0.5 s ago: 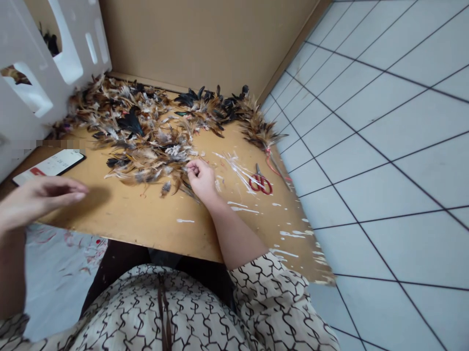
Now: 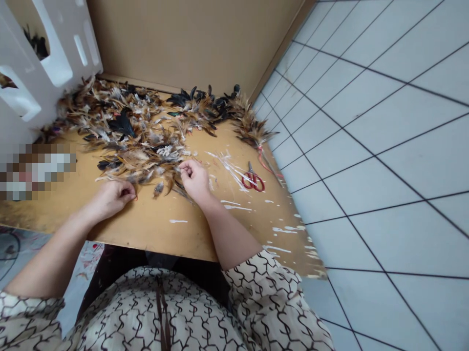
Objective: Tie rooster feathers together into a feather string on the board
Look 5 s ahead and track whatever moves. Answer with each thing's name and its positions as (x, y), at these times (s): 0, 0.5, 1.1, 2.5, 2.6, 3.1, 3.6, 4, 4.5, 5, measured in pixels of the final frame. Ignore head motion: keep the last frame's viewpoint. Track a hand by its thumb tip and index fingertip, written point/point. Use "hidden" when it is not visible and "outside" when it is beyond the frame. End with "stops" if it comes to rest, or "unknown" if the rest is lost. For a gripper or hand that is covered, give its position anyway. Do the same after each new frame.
small bunch of brown and grey rooster feathers: hidden hidden (155, 178) (179, 168) (179, 168) (175, 169) (169, 160) (168, 159) (172, 161) (173, 163)
left hand: (133, 195)/(132, 199) (107, 190)/(105, 194) (147, 180)/(153, 183) (178, 173)/(175, 170) (178, 173)/(174, 172) (172, 168)/(169, 169) (168, 162)/(165, 163) (166, 160)/(163, 161) (169, 164)/(166, 164) (173, 169)/(169, 166)
right hand: (181, 172)/(177, 170) (171, 177)/(165, 177) (158, 191)/(155, 195) (179, 162)/(186, 165) (179, 162)/(186, 166) (180, 163)/(185, 166) (178, 174)/(177, 172) (179, 168)/(183, 171) (178, 164)/(183, 167) (172, 167)/(178, 168)

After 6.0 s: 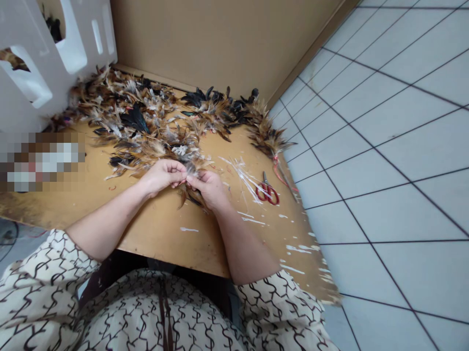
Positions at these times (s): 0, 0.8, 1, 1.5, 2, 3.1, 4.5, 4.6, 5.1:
right hand: (182, 176)/(188, 180) (182, 176)/(187, 182) (182, 176)/(189, 184) (182, 179)/(184, 182) (181, 179)/(182, 181) (182, 173)/(189, 182) (193, 164)/(190, 173) (196, 162)/(193, 170) (192, 165)/(189, 171)

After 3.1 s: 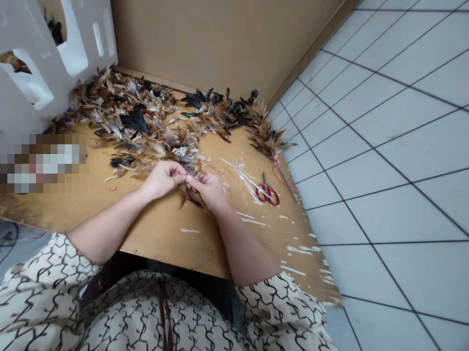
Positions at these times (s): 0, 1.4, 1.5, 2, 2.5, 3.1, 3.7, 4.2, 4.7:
right hand: (182, 175)/(189, 184) (193, 165)/(191, 174) (196, 164)/(193, 171) (192, 166)/(189, 172) (189, 169)/(193, 173) (188, 171)/(192, 176) (185, 173)/(189, 177) (183, 175)/(189, 175) (189, 172)/(194, 170)

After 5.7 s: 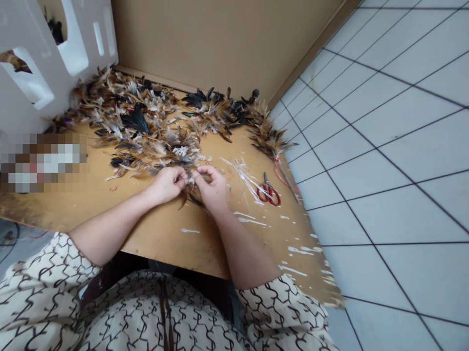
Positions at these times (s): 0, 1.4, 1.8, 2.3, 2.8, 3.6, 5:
left hand: (185, 181)/(184, 185) (189, 178)/(185, 176) (187, 177)/(185, 175) (191, 178)/(185, 176) (192, 180)/(184, 178) (193, 184)/(183, 182) (195, 185)/(188, 183)
right hand: (192, 172)/(195, 174) (193, 168)/(199, 172) (187, 171)/(193, 171) (184, 173)/(186, 181) (184, 174)/(191, 178) (185, 176)/(190, 177) (187, 181)/(193, 175)

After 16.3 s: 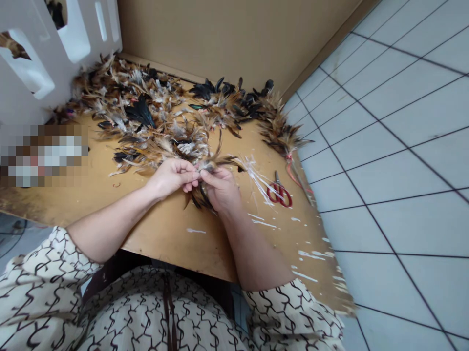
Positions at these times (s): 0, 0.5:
small bunch of brown and grey rooster feathers: (210, 164) (189, 142)
left hand: (206, 177)/(197, 178) (188, 152)/(182, 155)
right hand: (198, 168)/(199, 169) (202, 162)/(196, 158)

